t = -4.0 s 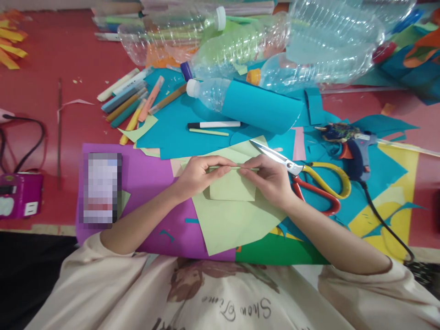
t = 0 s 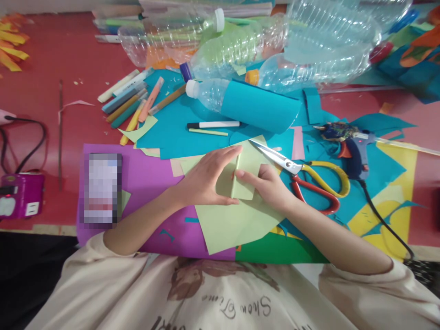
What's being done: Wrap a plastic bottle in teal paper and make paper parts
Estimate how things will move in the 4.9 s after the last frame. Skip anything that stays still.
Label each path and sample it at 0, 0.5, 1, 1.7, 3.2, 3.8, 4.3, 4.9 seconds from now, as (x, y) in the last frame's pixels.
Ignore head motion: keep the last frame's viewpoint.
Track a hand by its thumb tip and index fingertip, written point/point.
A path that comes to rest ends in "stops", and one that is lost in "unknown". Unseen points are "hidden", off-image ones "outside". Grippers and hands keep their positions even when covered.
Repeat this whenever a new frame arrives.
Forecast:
small light green paper, rolled into a tube: (245, 173) (245, 172) (243, 176) (241, 171) (238, 169) (238, 171) (235, 172) (234, 172)
left hand: (240, 207)/(245, 148) (240, 201)/(246, 150) (240, 205)/(248, 152) (239, 201)/(242, 145) (238, 193)/(239, 143) (237, 195)/(240, 148) (236, 175)/(234, 150) (237, 176)/(227, 172)
right hand: (232, 172)/(234, 181) (235, 172)/(244, 185) (232, 180)/(244, 189) (227, 178)/(241, 186) (231, 172)/(248, 188) (228, 178)/(244, 186) (229, 177)/(244, 188) (224, 179)/(243, 190)

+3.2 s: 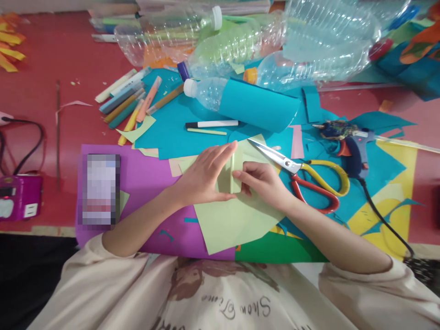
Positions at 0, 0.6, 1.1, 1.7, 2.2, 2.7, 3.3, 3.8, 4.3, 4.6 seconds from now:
small light green paper, rolled into a tube: (236, 169) (237, 171) (234, 171) (233, 172) (227, 165) (226, 163) (226, 164) (227, 165) stops
dark blue hot glue gun: (351, 142) (351, 142) (351, 142) (351, 142) (351, 142) (370, 133) (396, 121) (293, 152) (290, 157) (287, 158)
left hand: (237, 193)/(237, 143) (236, 195)/(238, 147) (235, 175)/(233, 149) (236, 176)/(226, 172) (230, 163)/(221, 164) (230, 161)/(220, 161) (229, 161)/(220, 161) (233, 165)/(220, 164) (234, 168)/(222, 166) (234, 169)/(221, 167)
right hand: (230, 172)/(247, 187) (226, 178)/(243, 185) (227, 177)/(243, 188) (223, 179)/(242, 189) (348, 127)/(318, 157) unknown

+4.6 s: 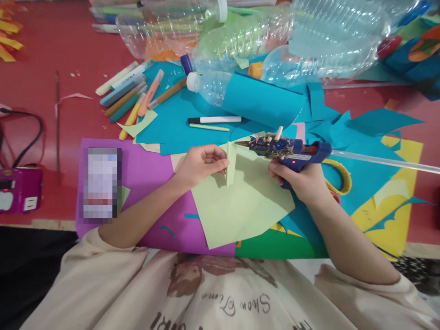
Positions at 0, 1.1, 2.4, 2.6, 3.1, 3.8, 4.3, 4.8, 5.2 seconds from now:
small light green paper, rolled into a tube: (231, 163) (229, 161) (219, 147) (218, 145) (212, 140) (223, 151) (219, 147) (220, 148) (223, 152)
dark blue hot glue gun: (291, 154) (287, 156) (279, 162) (278, 162) (276, 164) (278, 163) (303, 153) (368, 140) (352, 143)
left hand: (237, 165)/(223, 163) (235, 161)/(223, 159) (220, 144)/(214, 147) (218, 144)/(211, 145) (214, 138)/(206, 141) (225, 150)/(216, 151) (219, 145)/(212, 148) (219, 147)/(213, 148) (223, 149)/(215, 151)
right hand: (264, 164)/(276, 173) (264, 168)/(278, 176) (263, 172)/(272, 176) (263, 172)/(272, 176) (262, 175)/(270, 177) (263, 173)/(271, 176) (286, 166)/(289, 166) (356, 133)/(360, 142) (349, 133)/(348, 145)

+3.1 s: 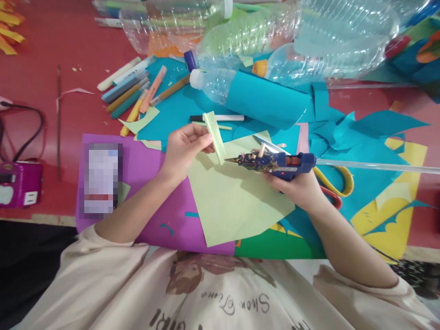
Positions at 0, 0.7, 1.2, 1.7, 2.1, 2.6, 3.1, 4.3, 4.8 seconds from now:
small light green paper, rolled into a tube: (214, 138) (225, 149) (221, 145) (222, 146) (225, 150) (230, 153) (234, 159) (235, 164) (234, 165)
dark blue hot glue gun: (278, 164) (280, 163) (307, 153) (372, 141) (356, 143) stops
left hand: (216, 136)/(208, 139) (227, 148)/(218, 149) (221, 143)/(214, 146) (222, 145)/(215, 146) (225, 147)/(217, 149) (231, 155)/(224, 155) (232, 163)/(225, 163) (234, 167)/(234, 166) (236, 168)/(235, 171)
right hand: (264, 174)/(271, 176) (265, 172)/(273, 176) (289, 166)/(292, 166) (360, 135)/(363, 144) (354, 133)/(352, 146) (226, 172)/(233, 174) (240, 165)/(242, 163) (239, 166)/(237, 168) (239, 167)/(235, 171)

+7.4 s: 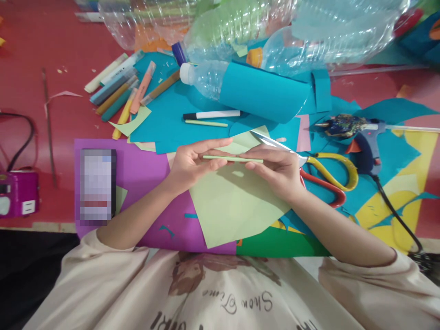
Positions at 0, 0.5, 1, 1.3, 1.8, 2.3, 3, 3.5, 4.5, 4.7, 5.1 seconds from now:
small light green paper, rolled into a tube: (233, 159) (226, 162) (225, 164) (226, 158) (225, 157) (229, 162) (211, 142) (205, 128) stops
large light green paper sheet: (235, 192) (235, 192) (235, 192) (235, 192) (235, 192) (235, 192) (235, 192) (235, 192) (215, 198) (216, 198) (219, 196)
rounded teal paper piece: hidden hidden hidden hidden hidden hidden hidden hidden (254, 138) (253, 138) (264, 135)
left hand: (231, 162)/(233, 140) (232, 168)/(238, 156) (233, 169)/(239, 161) (230, 163)/(232, 156) (230, 158)/(232, 154) (233, 165)/(236, 162) (213, 143)/(210, 143) (208, 144)/(219, 143) (224, 176)/(233, 175) (225, 176)/(233, 175) (233, 174)/(240, 166)
right hand: (242, 165)/(235, 161) (240, 161)/(240, 159) (241, 162)/(238, 163) (243, 158)/(243, 159) (244, 163)/(237, 159) (258, 150)/(250, 156) (257, 146)/(252, 148) (268, 138)/(259, 147) (251, 149)/(239, 139) (257, 146)/(244, 141) (291, 156)/(284, 168)

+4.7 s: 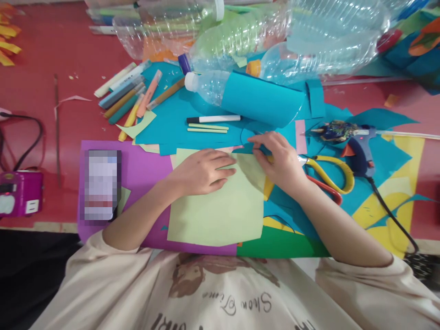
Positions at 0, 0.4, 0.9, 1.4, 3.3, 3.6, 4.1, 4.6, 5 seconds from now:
dark blue hot glue gun: (353, 141) (353, 141) (353, 141) (353, 141) (304, 155) (289, 155) (272, 172) (279, 169) (280, 166)
rounded teal paper piece: (253, 141) (263, 137) (235, 162) (229, 161) (229, 173) (220, 166) (218, 169) (213, 162) (213, 162)
small teal paper scrap: hidden hidden hidden hidden hidden hidden hidden (156, 87) (182, 129)
left hand: (226, 178)/(234, 176) (234, 175)/(241, 168) (236, 164)/(227, 166) (225, 151)/(236, 149) (232, 160)/(228, 166) (220, 149)/(220, 155) (231, 163)/(229, 168) (154, 94)/(150, 112) (153, 113)/(148, 115)
right hand: (256, 149)/(244, 144) (288, 157)/(282, 168) (233, 204)/(226, 208) (261, 173)/(252, 175) (282, 167)/(275, 172) (278, 169)/(270, 176) (267, 189)/(261, 198) (271, 184)/(264, 193) (273, 183)/(266, 192)

